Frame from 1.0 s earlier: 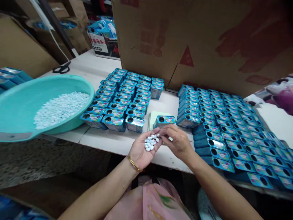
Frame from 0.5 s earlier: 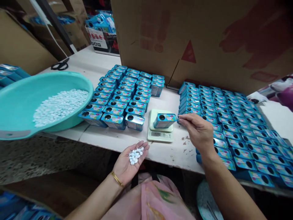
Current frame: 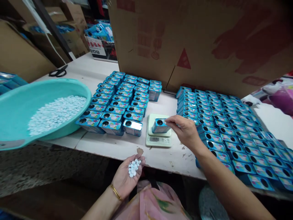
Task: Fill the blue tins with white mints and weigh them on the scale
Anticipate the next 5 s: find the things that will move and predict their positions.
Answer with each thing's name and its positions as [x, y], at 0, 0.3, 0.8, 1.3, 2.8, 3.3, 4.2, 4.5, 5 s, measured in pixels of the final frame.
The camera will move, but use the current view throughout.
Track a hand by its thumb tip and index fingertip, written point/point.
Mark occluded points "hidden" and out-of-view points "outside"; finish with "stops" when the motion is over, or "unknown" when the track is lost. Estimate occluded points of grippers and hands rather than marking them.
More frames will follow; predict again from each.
blue mint tin: [161, 125] [161, 125] [161, 125] [161, 125] [161, 125] [160, 123] [155, 97] stops
blue mint tin: [188, 121] [188, 121] [188, 121] [188, 121] [188, 121] [188, 121] [183, 121] [171, 125] [167, 126]
handful of white mints: [134, 167] [134, 168] [133, 166] [133, 164] [141, 184] [136, 177] [137, 177] [134, 182] [133, 183]
right hand: [169, 123]/[165, 121] [173, 121]/[169, 118] [170, 113]/[166, 113] [158, 118]/[156, 119] [150, 188]/[148, 188] [165, 121]/[160, 112] [189, 124]/[188, 123] [180, 126]/[177, 127] [181, 122]/[177, 120]

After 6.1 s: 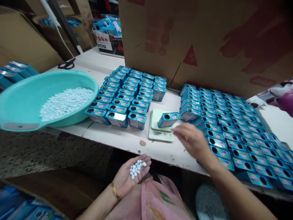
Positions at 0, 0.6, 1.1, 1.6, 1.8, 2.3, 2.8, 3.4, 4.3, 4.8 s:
blue mint tin: [169, 119] [169, 119] [168, 118] [158, 131] [161, 130] [168, 117] [169, 116] [169, 116] [169, 116] [166, 117]
handful of white mints: [137, 168] [137, 166] [138, 156] [147, 138] [147, 138] [145, 139] [141, 144] [142, 145] [145, 166] [142, 162]
left hand: [139, 160]/[145, 156] [138, 157]/[145, 154] [140, 148]/[146, 145] [147, 129]/[150, 128] [147, 130]/[150, 128] [146, 131]/[150, 129] [143, 136]/[147, 133] [143, 137]/[148, 134] [148, 156]/[153, 154] [143, 154]/[148, 152]
right hand: [175, 136]/[168, 133] [178, 123]/[184, 111] [173, 125]/[178, 113] [170, 132]/[163, 124] [171, 132]/[166, 123] [169, 123]/[171, 115] [173, 122]/[176, 111] [162, 117]/[159, 116] [154, 167]/[149, 163] [172, 118]/[169, 109]

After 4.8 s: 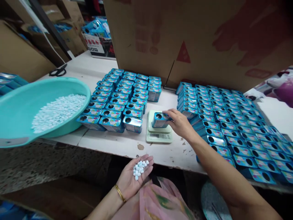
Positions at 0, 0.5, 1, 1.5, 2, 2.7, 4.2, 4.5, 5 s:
blue mint tin: [161, 120] [155, 97] stops
blue mint tin: [190, 112] [190, 112] [179, 114] [163, 122] [163, 122] [163, 122] [168, 122] [164, 120] [164, 121]
handful of white mints: [140, 169] [132, 166] [138, 170] [140, 172] [144, 177] [140, 167] [142, 143] [137, 150] [144, 166]
left hand: [141, 159]/[147, 156] [134, 157]/[139, 154] [141, 160]/[146, 157] [142, 161]/[147, 159] [147, 163]/[150, 165] [142, 156]/[147, 154] [141, 136]/[144, 135] [136, 142]/[139, 140] [145, 156]/[149, 156]
right hand: [168, 120]/[164, 110] [168, 99]/[165, 96] [185, 114]/[182, 114] [158, 150]/[154, 147] [153, 179]/[149, 174] [171, 135]/[175, 124] [171, 128]/[173, 119] [170, 127]/[173, 118] [169, 161]/[163, 159]

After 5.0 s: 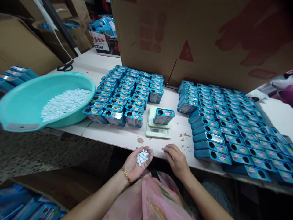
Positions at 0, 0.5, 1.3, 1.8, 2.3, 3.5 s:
blue mint tin: [164, 116] [164, 116] [159, 116] [153, 99] [157, 99] [157, 99]
blue mint tin: [188, 106] [188, 106] [188, 106] [188, 106] [188, 106] [177, 124]
pale green digital scale: [159, 125] [159, 125] [159, 125] [159, 125] [161, 125] [178, 139]
handful of white mints: [142, 157] [142, 163] hidden hidden hidden hidden
left hand: [144, 148]/[147, 148] [147, 153]/[149, 155] unknown
right hand: [166, 154]/[161, 151] [146, 168]/[141, 164] [164, 117]/[161, 107] [156, 99]/[154, 94] [151, 123]/[152, 117] [183, 121]/[181, 124]

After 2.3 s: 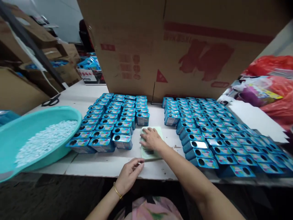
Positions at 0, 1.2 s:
blue mint tin: [172, 119] [164, 139]
pale green digital scale: [152, 144] [167, 155]
left hand: [144, 167]/[146, 161] [149, 172]/[152, 169]
right hand: [141, 143]/[142, 136] [168, 136]/[168, 139]

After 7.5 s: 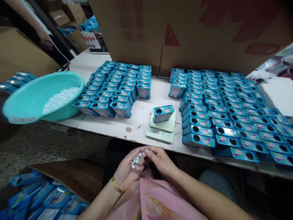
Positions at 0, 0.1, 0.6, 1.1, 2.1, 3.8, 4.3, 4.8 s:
blue mint tin: [177, 90] [177, 90] [177, 90] [177, 90] [177, 90] [175, 89] [173, 89] [161, 115]
small handful of white mints: [136, 160] [138, 161] [143, 159] [141, 155] [147, 159] [130, 158] [130, 158] [134, 155]
left hand: [139, 151]/[143, 150] [141, 152]/[143, 149] [145, 150]/[147, 146] [145, 144]/[146, 139] [149, 150]/[153, 149] [134, 151]/[136, 146] [134, 151]/[136, 146] [136, 148]/[140, 144]
right hand: [147, 150]/[140, 149] [147, 152]/[140, 152] [148, 153]/[145, 152] [149, 147]/[149, 143] [153, 159]/[150, 156] [182, 85]/[180, 84] [175, 87]/[175, 86] [168, 112]/[165, 115]

